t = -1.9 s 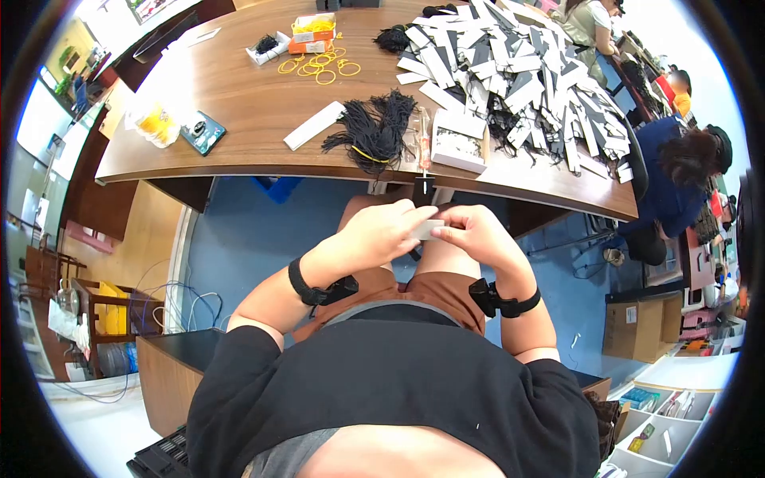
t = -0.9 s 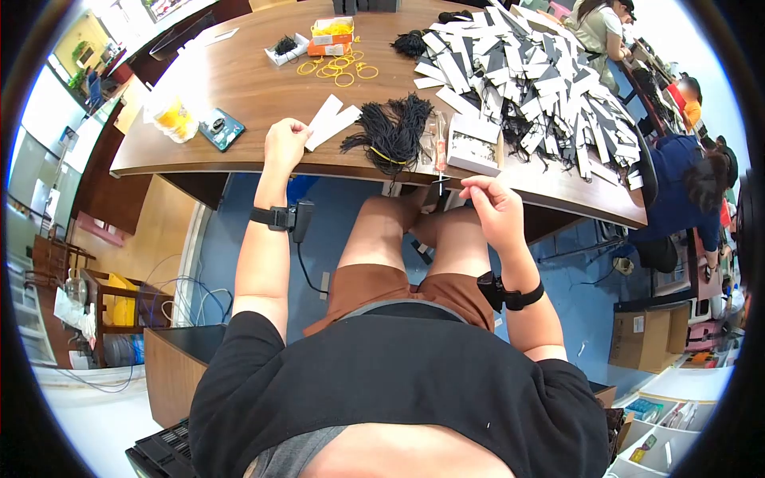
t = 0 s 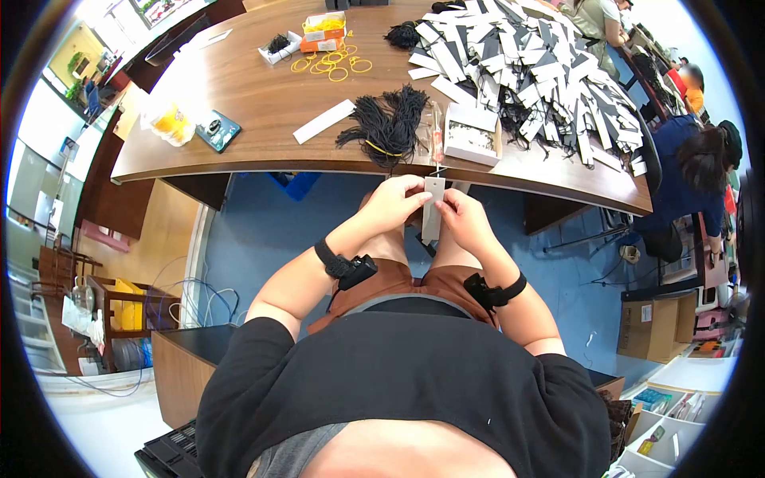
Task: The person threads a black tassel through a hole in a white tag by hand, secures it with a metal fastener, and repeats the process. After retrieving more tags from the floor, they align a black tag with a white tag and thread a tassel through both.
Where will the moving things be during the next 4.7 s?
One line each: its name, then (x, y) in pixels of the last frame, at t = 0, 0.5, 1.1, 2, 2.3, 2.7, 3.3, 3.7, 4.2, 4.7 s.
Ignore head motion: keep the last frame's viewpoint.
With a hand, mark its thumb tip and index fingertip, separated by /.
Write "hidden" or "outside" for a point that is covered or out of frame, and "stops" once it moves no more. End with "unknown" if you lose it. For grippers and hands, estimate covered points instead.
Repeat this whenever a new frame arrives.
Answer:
white paper tag: (433, 208) (435, 196) (435, 190) (436, 179) stops
black tassel cord: hidden hidden hidden (416, 213) (467, 236) (440, 219) (435, 196) (439, 206) (449, 211) (454, 206)
left hand: (426, 196)/(422, 194) (430, 184)/(424, 184) (406, 201)/(414, 207) (410, 172)/(428, 176) (419, 193)/(407, 216) (435, 199)/(453, 225) (433, 201)/(438, 210) (437, 211)/(442, 220) (441, 228)/(444, 225) (435, 234)/(443, 235)
right hand: (439, 201)/(439, 197) (442, 199)/(448, 203) (407, 172)/(413, 166) (421, 262)/(426, 261) (469, 216)/(464, 216) (450, 224)/(450, 220) (447, 201)/(446, 195) (453, 197)/(445, 200) (461, 195)/(441, 195) (475, 187)/(457, 185)

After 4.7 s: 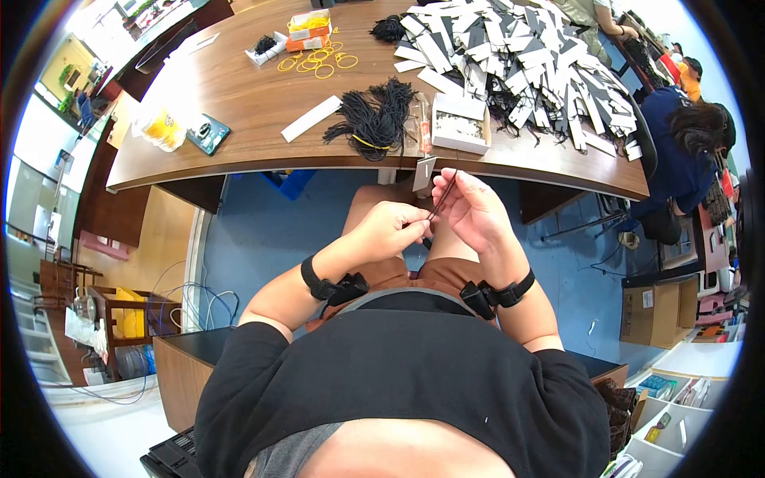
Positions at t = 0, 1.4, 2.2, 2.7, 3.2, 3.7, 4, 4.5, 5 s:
black tassel cord: (442, 196) (425, 174) (426, 154) (423, 156) (419, 159) stops
left hand: (425, 225)/(433, 225) (431, 182)/(441, 185) (421, 158)/(428, 161) (416, 161)/(425, 161) (410, 164)/(421, 166) (408, 165)/(418, 165) stops
right hand: (462, 175)/(444, 174) (442, 173)/(427, 168) (470, 132)/(472, 129) (464, 132)/(467, 129) (450, 126)/(449, 118) (454, 118)/(453, 118) (449, 118)/(452, 119) (460, 113)/(461, 113) (454, 120)/(454, 121)

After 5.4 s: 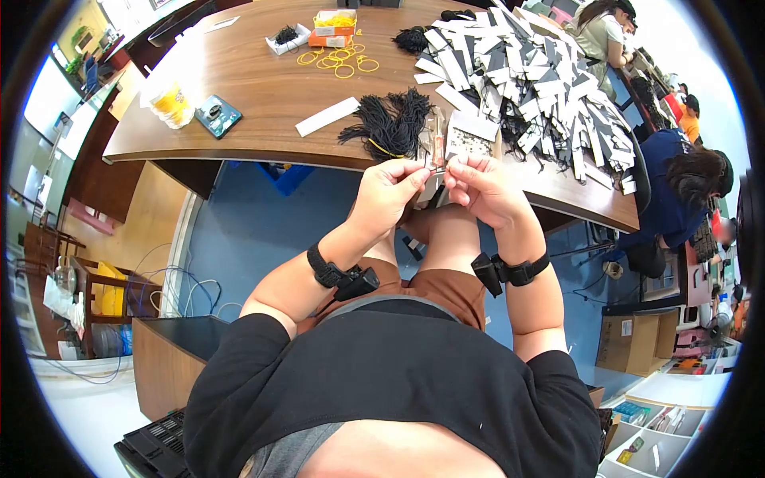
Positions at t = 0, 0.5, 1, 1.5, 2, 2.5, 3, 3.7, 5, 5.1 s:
black tassel cord: (435, 171) (434, 172) (437, 182) (440, 189) (437, 191) (437, 193) (434, 189) (426, 199) stops
left hand: (425, 174)/(430, 171) (427, 178)/(432, 175) (433, 187)/(437, 189) (432, 193)/(434, 198) (430, 200)/(431, 201) (426, 199)/(428, 204) (417, 186)/(415, 191) (425, 204)/(425, 204) (430, 204)/(430, 200) (429, 198)/(429, 194)
right hand: (457, 163)/(450, 171) (444, 172)/(439, 179) (443, 175)/(440, 174) (451, 185)/(443, 163) (449, 185)/(444, 185) (451, 191)/(445, 180) (456, 199)/(458, 194) (436, 203)/(434, 198) (440, 202)/(437, 208) (441, 196)/(440, 198)

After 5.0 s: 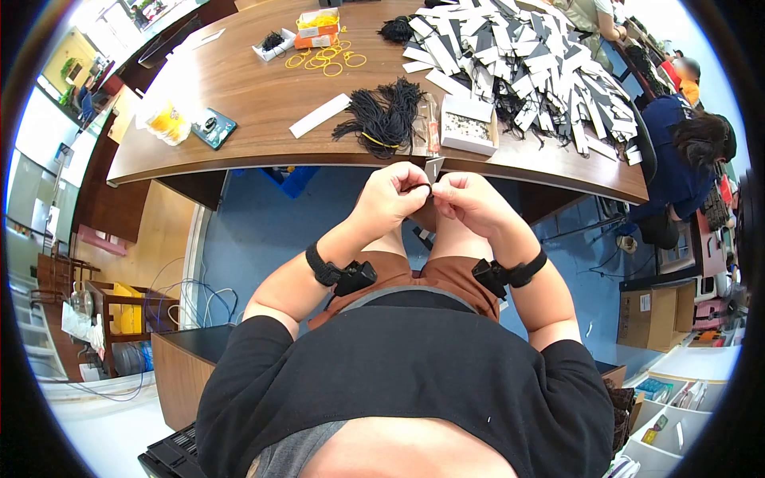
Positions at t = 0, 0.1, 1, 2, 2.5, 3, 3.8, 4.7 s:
black tassel cord: (426, 188) (426, 184) (434, 176) (450, 182) (447, 189) (437, 193) (436, 183) (434, 185)
left hand: (427, 191)/(426, 187) (425, 185)/(425, 181) (427, 176)/(434, 175) (440, 184)/(442, 182) (442, 192)/(441, 195) (429, 191)/(428, 193) (427, 186)/(424, 185) (431, 186)/(430, 183)
right hand: (437, 188)/(435, 195) (437, 182)/(436, 184) (445, 181)/(447, 175) (471, 173)/(458, 179) (451, 195)/(452, 190) (446, 198)/(445, 181) (446, 183)/(446, 182) (438, 183)/(437, 186)

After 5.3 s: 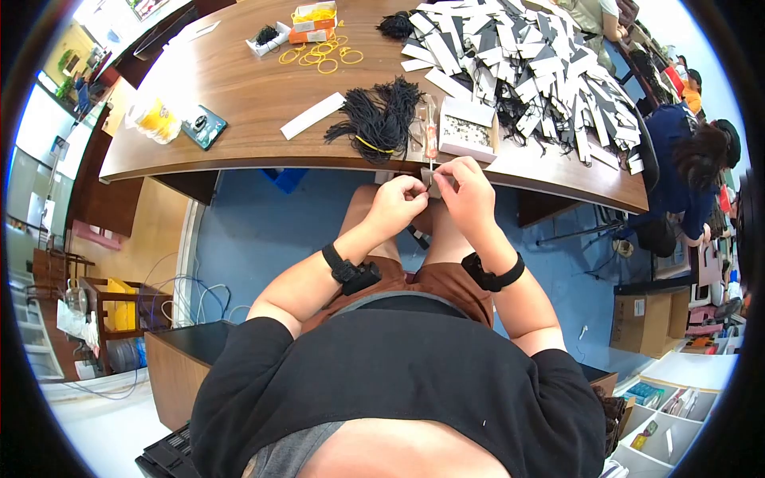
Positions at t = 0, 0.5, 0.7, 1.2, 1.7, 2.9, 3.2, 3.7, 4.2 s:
white paper tag: (430, 182) (420, 196) (423, 198) (430, 212) (443, 199) (426, 212) (422, 207) (417, 199) (427, 215)
black tassel cord: (429, 190) (423, 199) (424, 194) (441, 191) (455, 188) (450, 191) (456, 197) (453, 190) hidden
left hand: (425, 197)/(424, 195) (417, 201)/(418, 201) (422, 205)/(419, 204) (405, 211)/(401, 210) (405, 216)/(401, 213) (427, 225)/(440, 213) (424, 220)/(428, 189) (419, 211)/(423, 182) (422, 223)/(437, 183)
right hand: (442, 178)/(444, 172) (426, 203)/(432, 192) (430, 189)/(433, 187) (463, 184)/(457, 186) (474, 179)/(465, 174) (462, 198)/(456, 189) (481, 193)/(478, 186) (505, 187)/(492, 189) (443, 213)/(444, 208)

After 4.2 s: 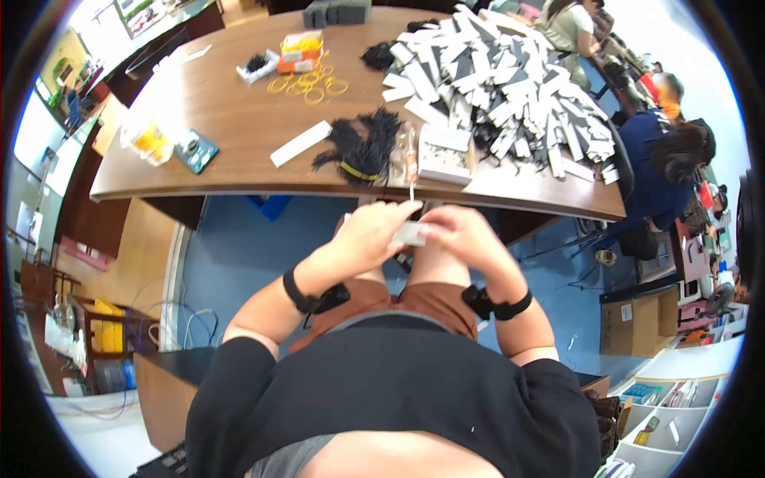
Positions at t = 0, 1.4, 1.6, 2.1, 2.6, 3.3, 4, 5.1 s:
left hand: (404, 242)/(417, 204) (303, 214)/(295, 175) (303, 207)/(297, 170) (305, 194)/(301, 165) (304, 195)/(302, 167) (291, 205)/(301, 172) (293, 211)/(308, 171) (289, 192)/(281, 168)
right hand: (424, 232)/(425, 227) (501, 169)/(525, 150) (496, 171)/(520, 150) (491, 170)/(513, 146) (554, 229)/(568, 219) (498, 306)/(498, 309) (495, 326)/(491, 329) (488, 334)/(486, 336)

